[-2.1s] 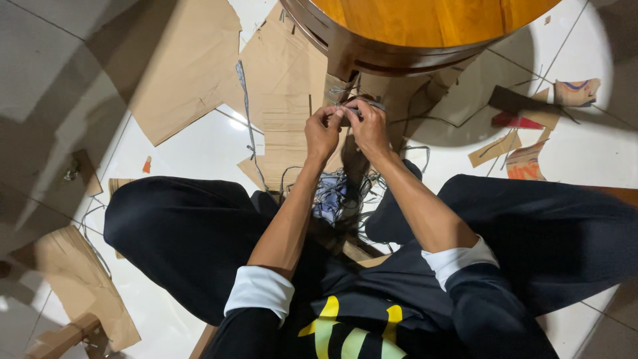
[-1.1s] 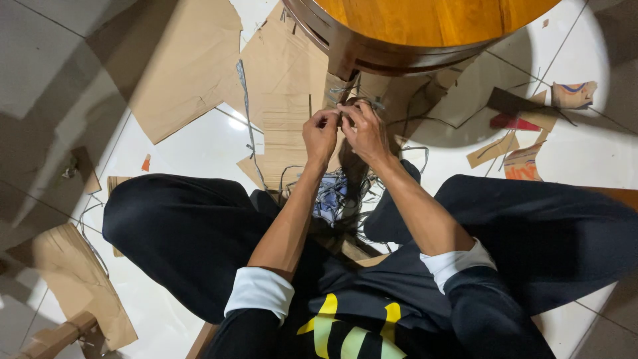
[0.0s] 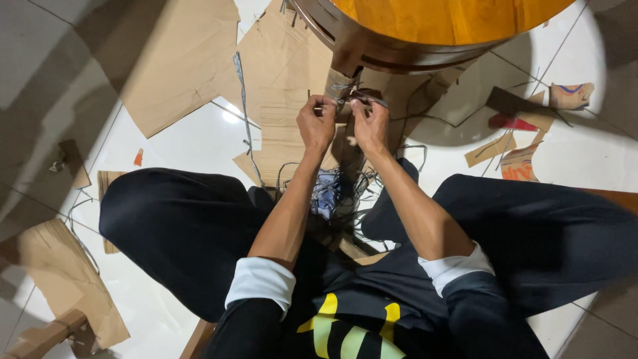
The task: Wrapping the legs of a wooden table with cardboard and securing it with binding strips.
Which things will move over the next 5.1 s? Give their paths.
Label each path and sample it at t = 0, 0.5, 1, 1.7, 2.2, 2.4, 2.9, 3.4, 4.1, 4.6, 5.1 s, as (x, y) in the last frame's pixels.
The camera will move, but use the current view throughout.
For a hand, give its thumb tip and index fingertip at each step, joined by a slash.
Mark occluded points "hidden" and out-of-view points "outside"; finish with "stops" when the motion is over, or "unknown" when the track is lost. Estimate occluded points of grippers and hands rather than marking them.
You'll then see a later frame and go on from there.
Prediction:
small utility knife: (375, 101) (368, 116) (371, 150) (364, 144) (380, 138) (392, 140) (334, 139) hidden hidden hidden hidden
gray binding strip: (343, 98) (343, 97) (346, 82) stops
gray binding strip: hidden hidden hidden (348, 168) (352, 160) (359, 158) (322, 125) (339, 112) (344, 104) (345, 110) (330, 112)
left hand: (331, 103)/(332, 101) (334, 103)/(330, 100) (329, 146)/(323, 141) (340, 177)/(340, 171) (334, 166)/(333, 165) (340, 159)/(339, 158) (303, 115)/(308, 114) (277, 112)/(278, 110) (330, 105)/(329, 79) (333, 104)/(335, 85) (319, 103)/(321, 107)
right hand: (355, 101)/(355, 96) (360, 112)/(358, 110) (363, 167)/(366, 159) (357, 157)/(352, 156) (375, 148)/(382, 144) (387, 155)/(394, 153) (335, 143)/(328, 147) (411, 125)/(400, 128) (364, 116)/(359, 123) (331, 108)/(346, 105) (318, 109)/(347, 106)

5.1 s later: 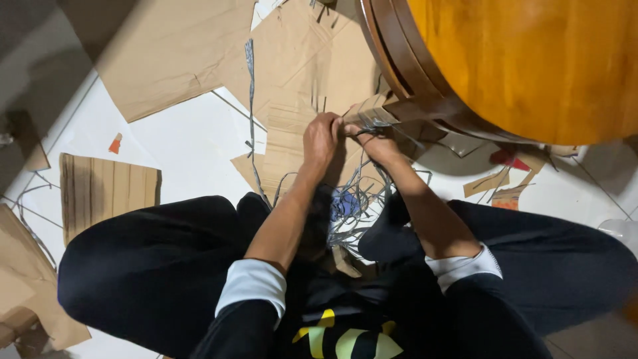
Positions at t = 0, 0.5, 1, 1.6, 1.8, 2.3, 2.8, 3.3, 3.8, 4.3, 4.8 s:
gray binding strip: (349, 130) (358, 130) (357, 131) (357, 130) (358, 132) (356, 130) (358, 128) (357, 129) (359, 129) (359, 134) (361, 121)
left hand: (340, 119)/(340, 121) (347, 137)/(338, 139) (350, 127)/(345, 130) (358, 136)/(355, 135) (353, 136)/(353, 132) (354, 134)/(353, 132) (357, 137)/(354, 132) (358, 136)/(356, 128) (356, 139)/(357, 129) (349, 138)/(352, 135) (335, 128)/(335, 127)
right hand: (340, 128)/(366, 125) (376, 139)/(365, 146) (357, 165)/(347, 171) (364, 154)/(366, 143) (365, 153)/(363, 145) (363, 137)/(365, 136) (359, 130)/(362, 127) (359, 129)/(357, 131) (360, 131)/(361, 130) (366, 139)/(360, 141) (385, 129)/(378, 131)

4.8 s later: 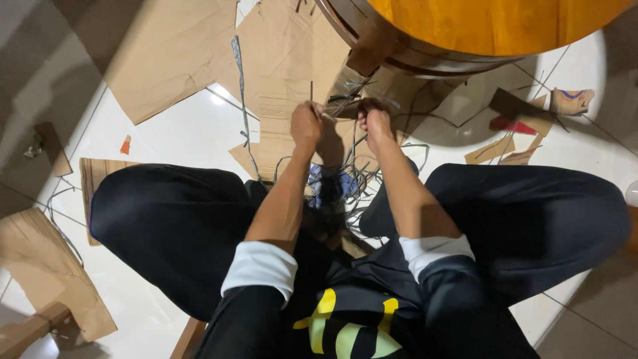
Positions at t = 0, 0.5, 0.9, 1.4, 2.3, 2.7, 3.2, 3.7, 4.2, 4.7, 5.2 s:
left hand: (315, 113)/(316, 111) (333, 109)/(325, 109) (326, 108)/(323, 112) (341, 112)/(342, 111) (346, 117)/(342, 114) (340, 116)/(339, 112) stops
right hand: (366, 109)/(359, 112) (366, 109)/(356, 112) (365, 114)/(356, 119) (344, 121)/(340, 125) (348, 108)/(356, 113) (341, 110)/(349, 114) (336, 113)/(343, 114) (342, 111)/(340, 117) (335, 109)/(338, 114) (342, 112)/(340, 116) (345, 113)/(340, 115)

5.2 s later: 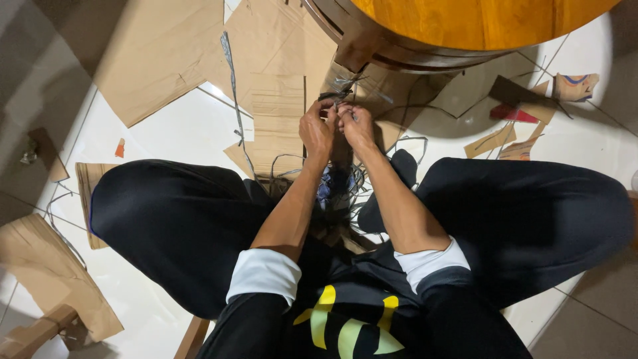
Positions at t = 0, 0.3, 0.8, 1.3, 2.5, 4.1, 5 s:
small utility knife: (352, 116) (352, 116) hidden hidden hidden hidden outside
left hand: (332, 109)/(331, 105) (332, 110)/(329, 106) (326, 105)/(323, 104) (322, 105)/(320, 99) (324, 160)/(325, 156) (292, 72)/(285, 23) unknown
right hand: (340, 107)/(336, 109) (339, 110)/(335, 108) (353, 107)/(351, 109) (365, 108)/(369, 108) (345, 164)/(336, 162) outside outside

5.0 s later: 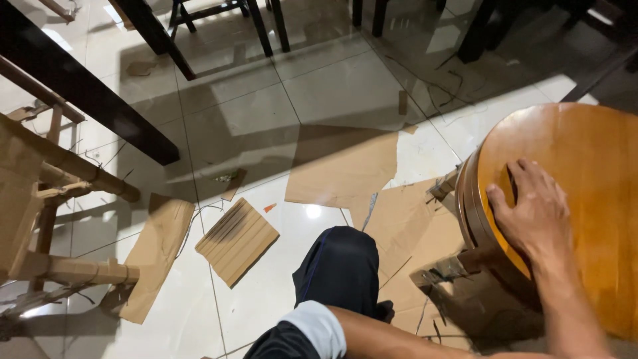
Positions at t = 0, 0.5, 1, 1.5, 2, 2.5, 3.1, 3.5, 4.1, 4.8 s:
small utility knife: (511, 184) (524, 166) (506, 182) (508, 187) (514, 191) stops
right hand: (493, 185)/(509, 162) (507, 166)/(523, 150) (495, 187)/(510, 169) (487, 198)/(502, 177) (499, 193)/(503, 175) (502, 191)/(506, 175) stops

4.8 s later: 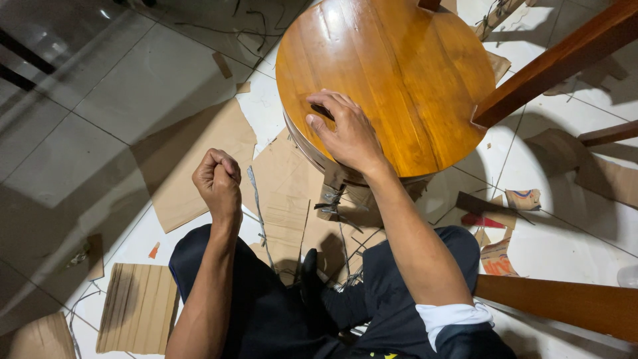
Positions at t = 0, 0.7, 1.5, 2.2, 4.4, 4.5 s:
round-seated wooden chair: (386, 84) (386, 84) (386, 84) (386, 84) (388, 140) (401, 136)
small utility knife: (322, 111) (321, 111) (321, 112) (363, 111) hidden hidden
left hand: (230, 166)/(232, 173) (231, 167)/(234, 173) (229, 167)/(232, 173) (214, 172)/(216, 177) (361, 115)/(335, 112) (361, 115)/(337, 112)
right hand: (312, 118)/(306, 103) (311, 119)/(305, 103) (311, 118)/(305, 103) (353, 122)/(353, 97) (523, 165)/(518, 155) (513, 180)/(507, 171)

